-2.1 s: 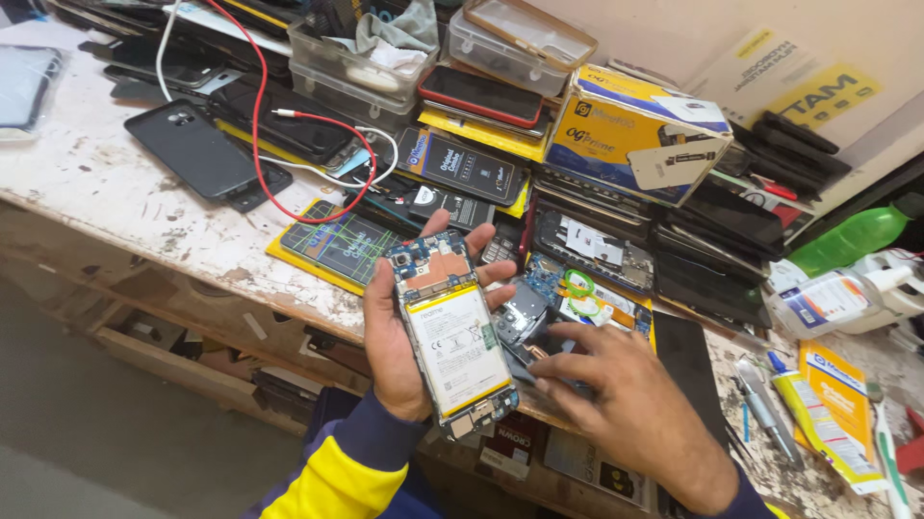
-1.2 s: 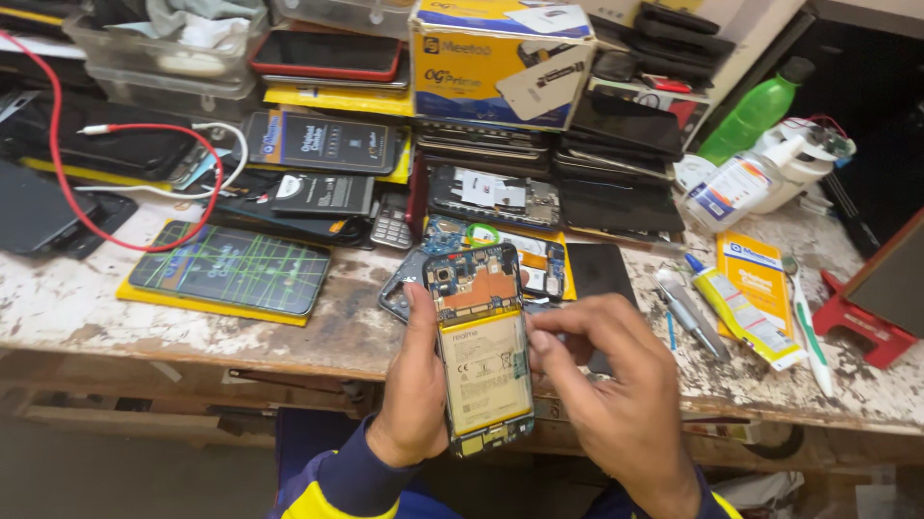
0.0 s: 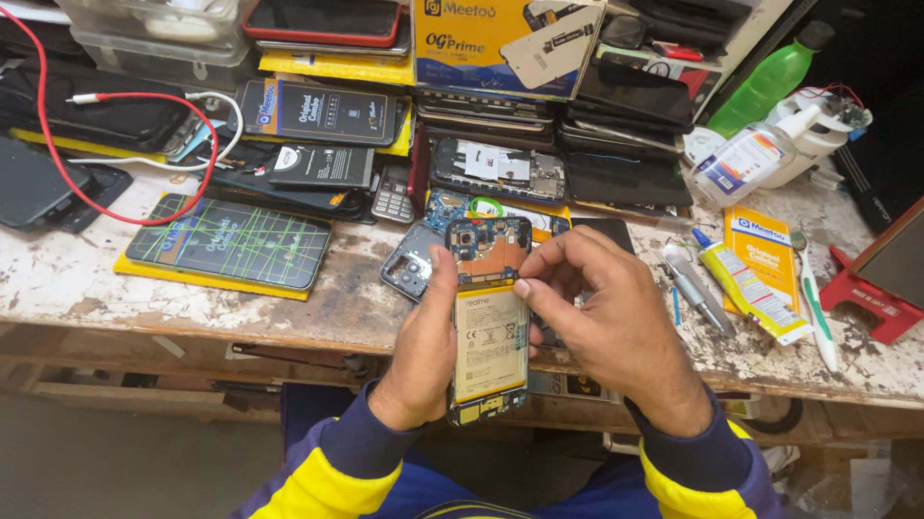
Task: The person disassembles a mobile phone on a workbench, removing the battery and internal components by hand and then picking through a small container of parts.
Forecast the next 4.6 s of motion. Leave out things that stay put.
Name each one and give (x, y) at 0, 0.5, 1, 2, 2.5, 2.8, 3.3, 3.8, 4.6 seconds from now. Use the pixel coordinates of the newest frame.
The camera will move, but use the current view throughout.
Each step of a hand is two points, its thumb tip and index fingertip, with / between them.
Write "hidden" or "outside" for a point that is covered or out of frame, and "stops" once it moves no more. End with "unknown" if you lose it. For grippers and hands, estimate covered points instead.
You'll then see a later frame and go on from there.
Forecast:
opened smartphone chassis: (488, 320) (469, 304) (460, 303) (456, 299) (449, 300) (432, 299) (458, 301) (452, 305) (470, 361)
white phone battery with yellow edges: (491, 343) (476, 323) (471, 323) (466, 321) (460, 320) (443, 320) (467, 322) (465, 328) (487, 343)
left hand: (431, 251)/(525, 279) (393, 240)/(512, 264) (385, 262)/(492, 260) (391, 270)/(481, 255) (379, 265)/(478, 260) (358, 269)/(451, 247) (376, 262)/(488, 257) (364, 276)/(481, 254) (483, 363)/(505, 299)
right hand: (525, 286)/(533, 276) (532, 334)/(539, 308) (504, 328)/(513, 303) (496, 307)/(500, 292) (490, 305)/(498, 287) (487, 289)/(487, 282) (500, 307)/(514, 296) (509, 305)/(517, 306) (503, 382)/(514, 356)

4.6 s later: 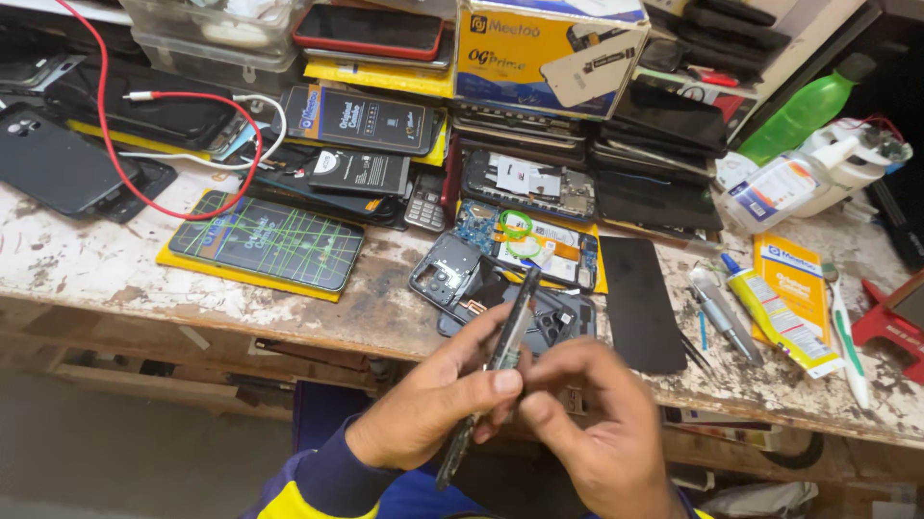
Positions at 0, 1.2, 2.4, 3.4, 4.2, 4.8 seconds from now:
opened smartphone chassis: (491, 375) (513, 485) (509, 474) (499, 471) (497, 505) (490, 517)
white phone battery with yellow edges: (508, 358) (515, 494) hidden hidden (506, 507) (500, 512)
left hand: (506, 378)/(526, 314) outside/(539, 453) (534, 501)/(529, 445) (542, 478)/(520, 418) outside/(531, 456) (527, 513)/(533, 464)
right hand: (526, 398)/(536, 373) outside outside/(494, 506) outside/(484, 500) outside outside

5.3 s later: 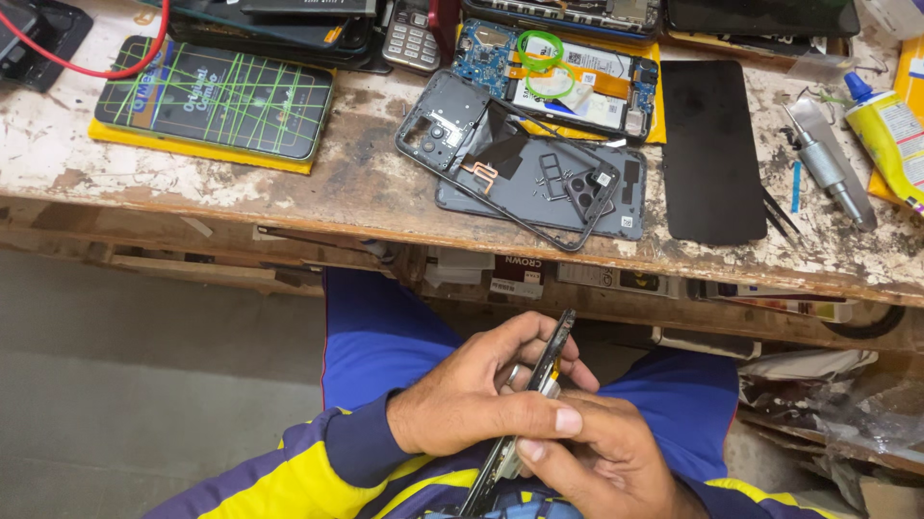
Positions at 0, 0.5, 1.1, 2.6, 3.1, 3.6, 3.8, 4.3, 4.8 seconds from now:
opened smartphone chassis: (520, 412) (522, 411) (481, 372) (605, 23) outside outside outside outside outside
white phone battery with yellow edges: (530, 409) (531, 408) (484, 354) hidden outside outside outside outside outside
left hand: (563, 416)/(577, 357) (564, 413)/(576, 357) (487, 303)/(552, 308) outside outside outside outside outside outside
right hand: (530, 445)/(513, 431) (533, 446)/(519, 436) (572, 430)/(568, 444) (598, 103)/(639, 27) (555, 96)/(586, 47) (523, 95)/(566, 25) (540, 77)/(574, 74) (561, 52)/(554, 43) (522, 56)/(588, 6)

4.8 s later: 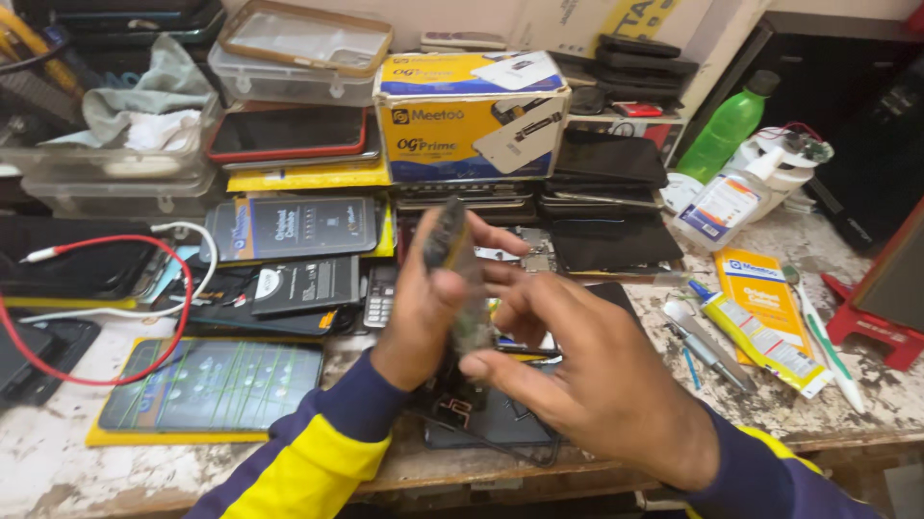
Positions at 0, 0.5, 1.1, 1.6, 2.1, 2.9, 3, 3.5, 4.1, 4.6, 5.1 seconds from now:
opened smartphone chassis: (459, 296) (466, 281) (450, 278) (528, 279) (527, 327) (472, 259) (474, 262) (473, 262) (471, 257) (460, 257) (466, 261)
white phone battery with yellow edges: (469, 303) hidden hidden (520, 272) (519, 322) (477, 281) (480, 283) (482, 279) (480, 277) (469, 279) (478, 286)
thin metal pry blade: (689, 324) (689, 324) (689, 324) (689, 324) (686, 320) (681, 315) (683, 298) (557, 288) (543, 286) (546, 295) (540, 299)
left hand: (429, 271)/(484, 222) (517, 359)/(491, 243) (498, 350)/(477, 227) (386, 300)/(512, 239) (543, 341)/(545, 287) (500, 264)/(473, 230) (500, 261)/(471, 230) (483, 255)/(461, 224) (482, 253)/(464, 230) (476, 259)/(446, 223) (482, 265)/(456, 222)
right hand: (476, 370)/(511, 331) (496, 355)/(494, 332) (477, 335)/(487, 322) (581, 310)/(561, 271) (673, 288)/(681, 250) (682, 316)/(698, 312) (682, 308)/(699, 306) (572, 299)/(570, 280) (552, 296)/(552, 282) (547, 292)/(546, 280) (541, 299)/(537, 294)

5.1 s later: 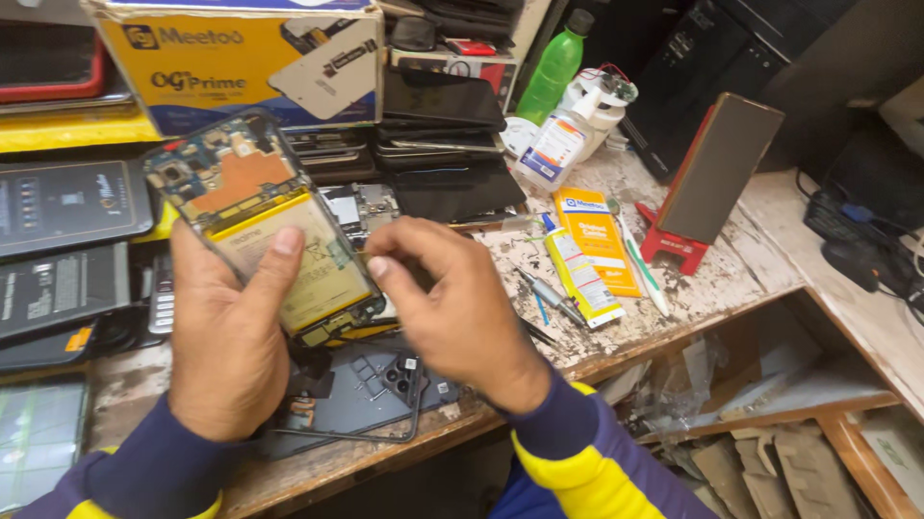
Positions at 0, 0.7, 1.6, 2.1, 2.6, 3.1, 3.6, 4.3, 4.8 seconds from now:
thin metal pry blade: (372, 270) (359, 269) (346, 268) (352, 263) (355, 264) (354, 260) (327, 277) (415, 243) (506, 262)
left hand: (291, 236)/(247, 182) (288, 232)/(244, 180) (280, 233)/(246, 182) (279, 227)/(247, 170) (305, 240)/(264, 177) (327, 254)/(273, 180) (323, 249)/(272, 191) (322, 247)/(257, 181) (328, 244)/(259, 187)
right hand: (375, 269)/(370, 262) (370, 262)/(367, 259) (356, 272)/(362, 277) (365, 254)/(375, 260) (364, 263)/(379, 265) (367, 254)/(379, 260) (338, 273)/(355, 268) (438, 251)/(439, 240) (353, 280)/(366, 270)

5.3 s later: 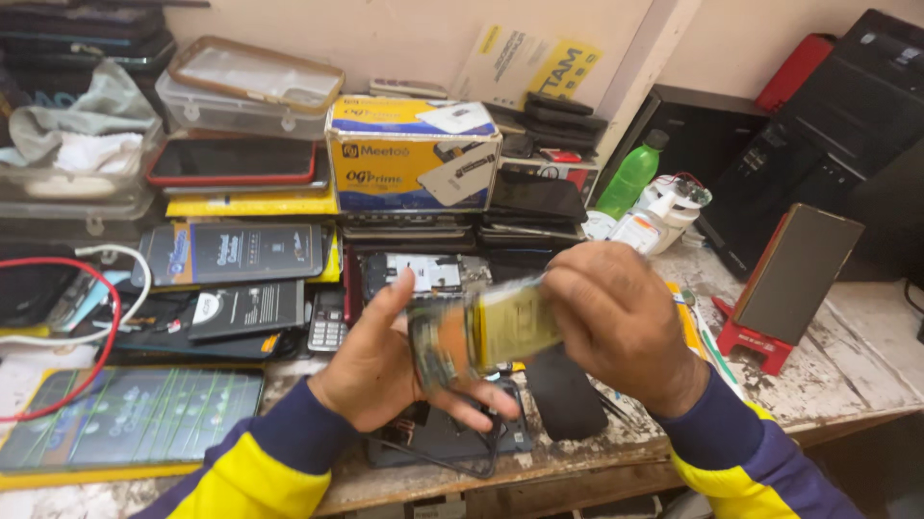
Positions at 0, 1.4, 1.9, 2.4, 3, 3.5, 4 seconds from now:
opened smartphone chassis: (498, 326) (483, 346) (481, 339) (446, 306) (448, 310) (452, 327) (474, 385)
white phone battery with yellow edges: (517, 320) (498, 334) (498, 326) (510, 316) (610, 343) (600, 360) hidden
left hand: (406, 274)/(505, 307) (482, 355)/(509, 308) (476, 352)/(508, 304) (430, 297)/(476, 286) (418, 287)/(494, 274) (422, 290)/(508, 293) (452, 297)/(534, 347)
right hand: (558, 283)/(559, 273) (518, 340)/(525, 338) (502, 341)/(490, 364) (550, 310)/(562, 284) (629, 324)/(630, 287) (605, 341)/(609, 323) (526, 343)/(520, 265)

